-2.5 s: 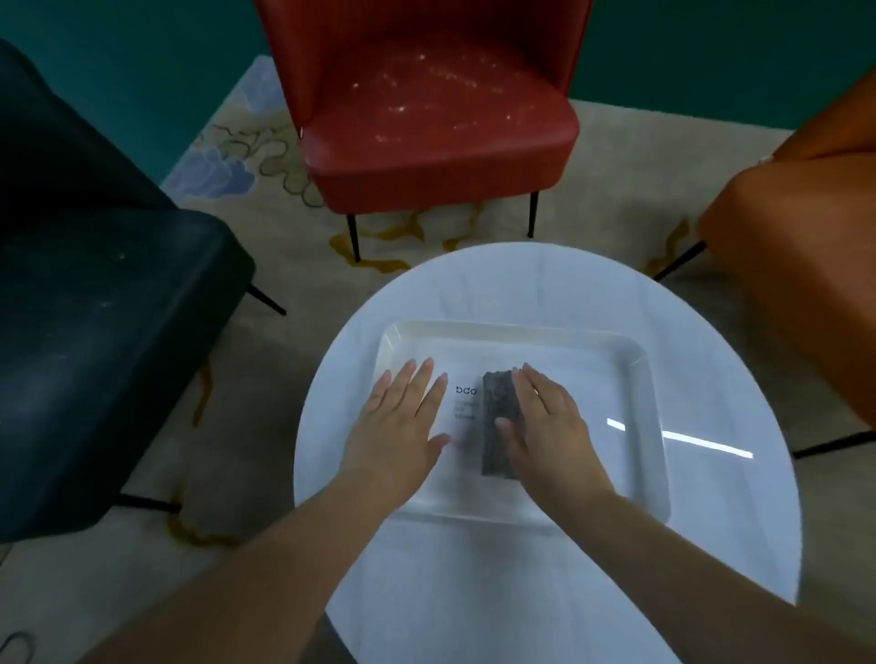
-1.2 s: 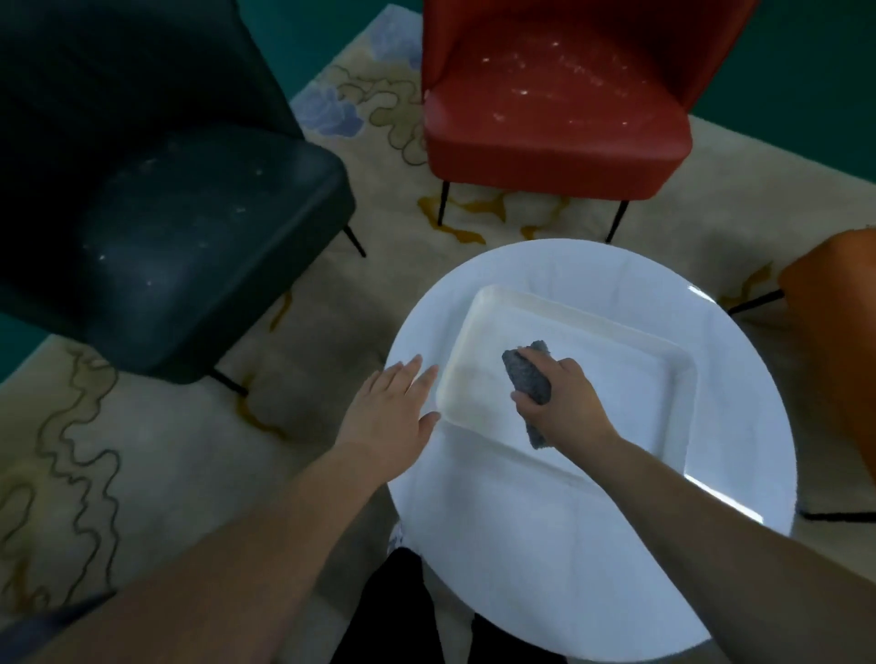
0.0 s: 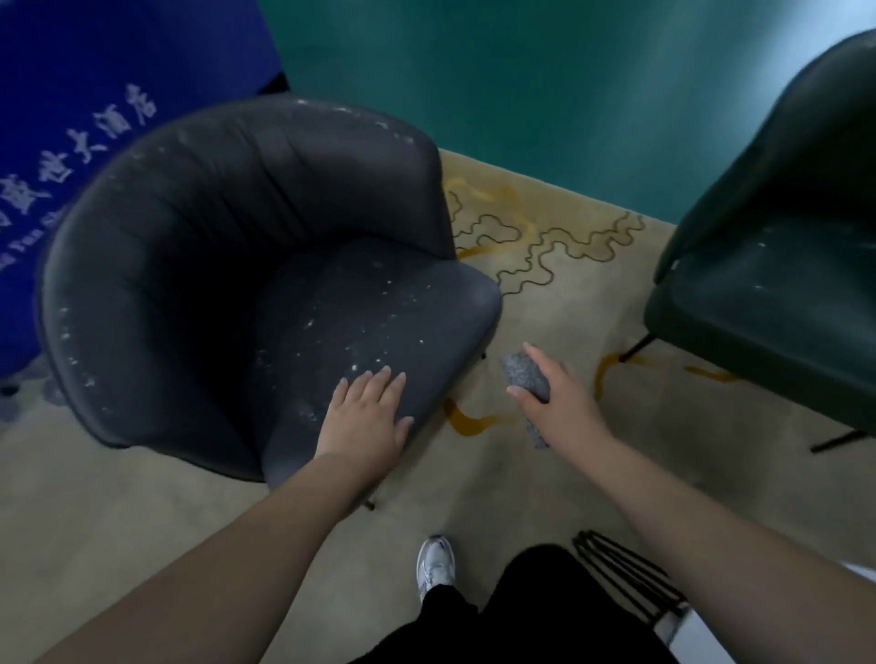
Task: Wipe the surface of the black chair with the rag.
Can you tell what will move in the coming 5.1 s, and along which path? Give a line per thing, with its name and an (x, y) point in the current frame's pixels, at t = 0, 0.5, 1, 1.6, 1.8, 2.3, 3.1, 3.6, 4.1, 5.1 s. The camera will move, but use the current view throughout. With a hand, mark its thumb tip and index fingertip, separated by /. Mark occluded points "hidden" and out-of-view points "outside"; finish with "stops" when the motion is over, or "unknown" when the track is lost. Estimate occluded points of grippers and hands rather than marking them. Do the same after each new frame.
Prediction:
gray rag: (528, 387) (423, 309) (336, 336) (299, 395) (292, 393) (311, 402) (323, 417) (332, 404) (331, 378) (309, 388)
left hand: (411, 408)/(401, 363) (336, 381)/(301, 356) (296, 433)/(256, 426) (305, 442)/(276, 443) (310, 440)/(282, 442) (316, 447)/(290, 448) (317, 453)/(292, 458) (324, 451)/(300, 455) (331, 440)/(305, 440) (317, 413)/(292, 412)
right hand: (512, 381)/(526, 339) (412, 314)/(398, 279) (331, 345)/(306, 320) (300, 403)/(273, 382) (302, 400)/(272, 392) (326, 408)/(301, 405) (341, 418)/(314, 422) (348, 409)/(320, 408) (342, 386)/(319, 377) (320, 390)/(298, 389)

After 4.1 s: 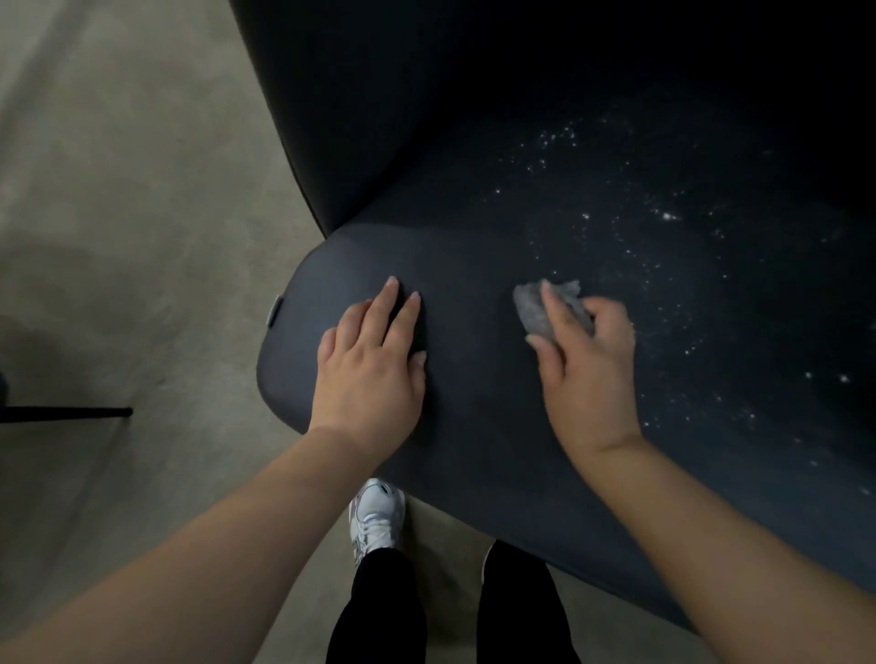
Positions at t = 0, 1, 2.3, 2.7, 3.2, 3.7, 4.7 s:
gray rag: (550, 311) (517, 267) (483, 219) (469, 232) (531, 173) (552, 133) (700, 110)
left hand: (415, 354)/(404, 297) (464, 307)/(454, 250) (402, 230)/(393, 196) (395, 239)/(385, 203) (480, 215)/(471, 168) (510, 192)/(495, 145) (586, 180)/(581, 132)
right hand: (537, 340)/(548, 285) (518, 294)/(509, 246) (479, 247)/(469, 200) (468, 266)/(454, 218) (526, 197)/(518, 152) (550, 158)/(546, 107) (685, 125)/(693, 87)

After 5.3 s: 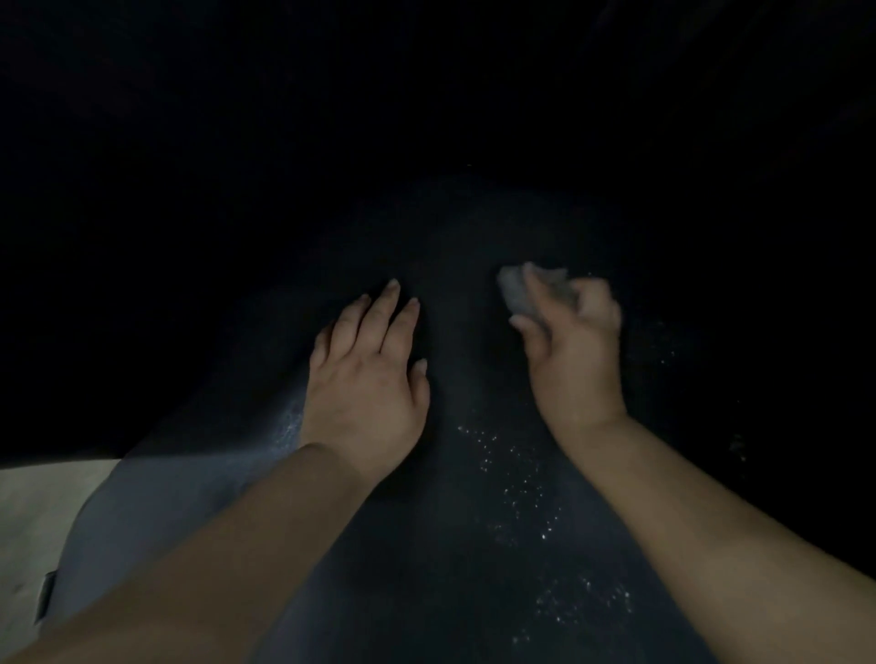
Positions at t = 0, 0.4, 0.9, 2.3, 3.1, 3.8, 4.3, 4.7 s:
gray rag: (532, 292) (548, 321) (481, 373) (490, 540) (517, 599) outside (656, 590) (678, 617)
left hand: (418, 359)/(406, 301) (417, 361)/(406, 305) (402, 396)/(388, 333) (425, 531)/(416, 456) (427, 629)/(432, 545) (446, 634)/(460, 550) (515, 587)/(528, 507) (561, 581)/(573, 501)
right hand: (521, 318)/(523, 267) (532, 351)/(538, 293) (474, 403)/(471, 352) (483, 581)/(475, 522) (499, 628)/(512, 577) outside/(613, 647) (633, 618)/(655, 561) (655, 647)/(679, 588)

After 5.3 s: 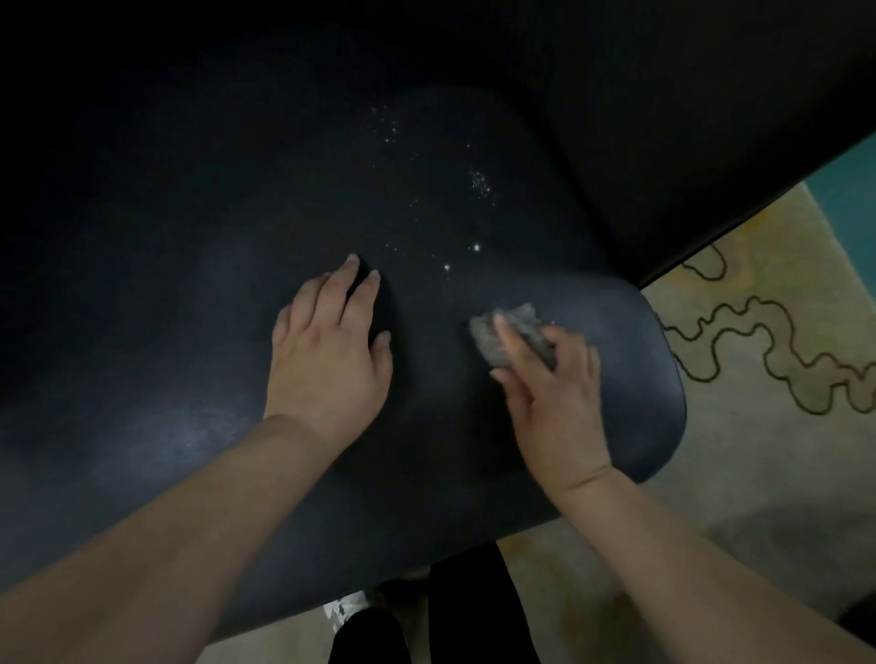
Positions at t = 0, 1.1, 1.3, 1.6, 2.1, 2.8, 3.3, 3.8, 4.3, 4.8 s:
gray rag: (509, 337) (484, 226) (426, 280) (396, 237) (403, 260) (454, 127) (385, 127) (336, 121) (292, 127) (229, 130)
left hand: (380, 335)/(366, 274) (347, 327)/(330, 268) (337, 317)/(317, 258) (320, 300)/(295, 242) (325, 291)/(300, 234) (332, 235)/(301, 181) (302, 207)/(273, 153) (272, 181)/(244, 129) (221, 179)/(186, 130) (153, 189)/(121, 155)
right hand: (502, 365)/(504, 313) (469, 249)/(479, 193) (425, 310)/(417, 259) (398, 275)/(386, 210) (412, 291)/(389, 238) (444, 152)/(445, 102) (384, 153)/(375, 102) (336, 154)/(323, 94) (305, 163)/(272, 99) (250, 170)/(204, 106)

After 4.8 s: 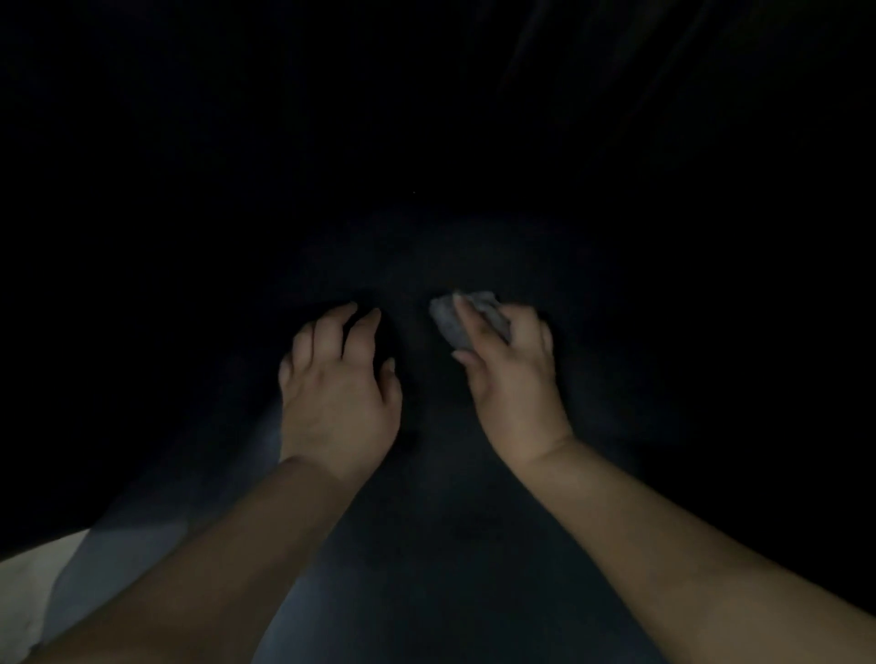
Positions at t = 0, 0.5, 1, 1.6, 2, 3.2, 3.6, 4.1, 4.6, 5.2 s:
gray rag: (468, 319) (368, 343) (388, 410) (515, 566) hidden hidden hidden hidden hidden hidden
left hand: (385, 362)/(367, 313) (310, 384)/(283, 338) (306, 450)/(281, 394) outside/(218, 598) unknown
right hand: (467, 355)/(460, 297) (368, 374)/(337, 343) (400, 446)/(369, 395) (511, 603)/(499, 503) unknown

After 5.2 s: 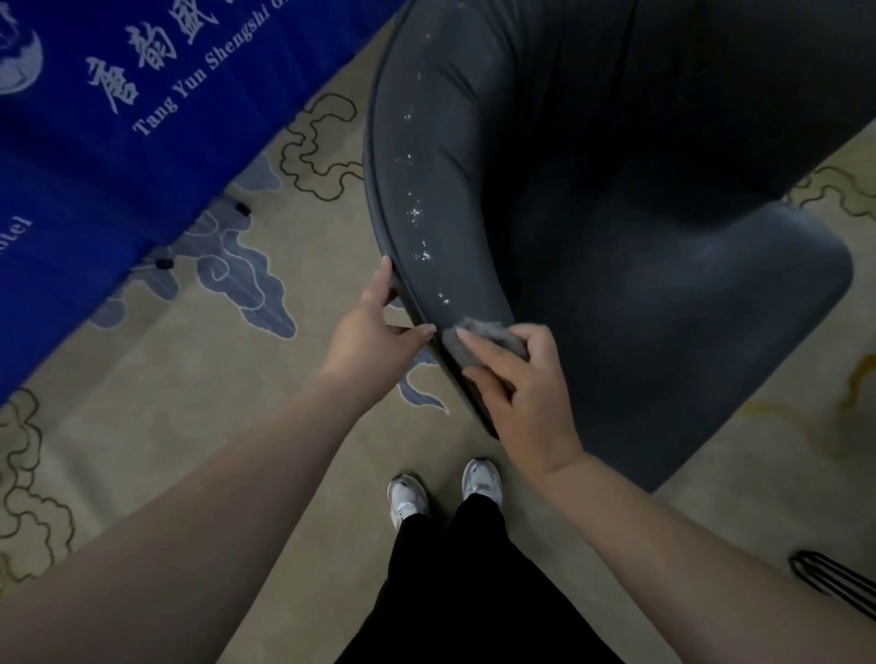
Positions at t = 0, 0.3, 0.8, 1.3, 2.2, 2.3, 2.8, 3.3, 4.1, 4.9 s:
gray rag: (483, 344) (485, 336) (462, 290) (434, 239) (421, 190) (425, 208) (422, 166) (418, 96) (436, 41) outside
left hand: (430, 326)/(386, 249) (423, 320)/(382, 246) (409, 294)/(373, 217) (398, 265)/(364, 184) (378, 201)/(360, 131) (377, 197)/(364, 127) (374, 164)/(369, 99) (374, 133)/(373, 72) (391, 67)/(407, 15) (414, 8)/outside
right hand: (473, 363)/(466, 324) (477, 355)/(463, 323) (458, 315)/(442, 278) (432, 267)/(412, 230) (419, 221)/(401, 178) (421, 241)/(402, 196) (417, 194)/(402, 151) (412, 125)/(397, 85) (427, 58)/(424, 17) (449, 7)/outside

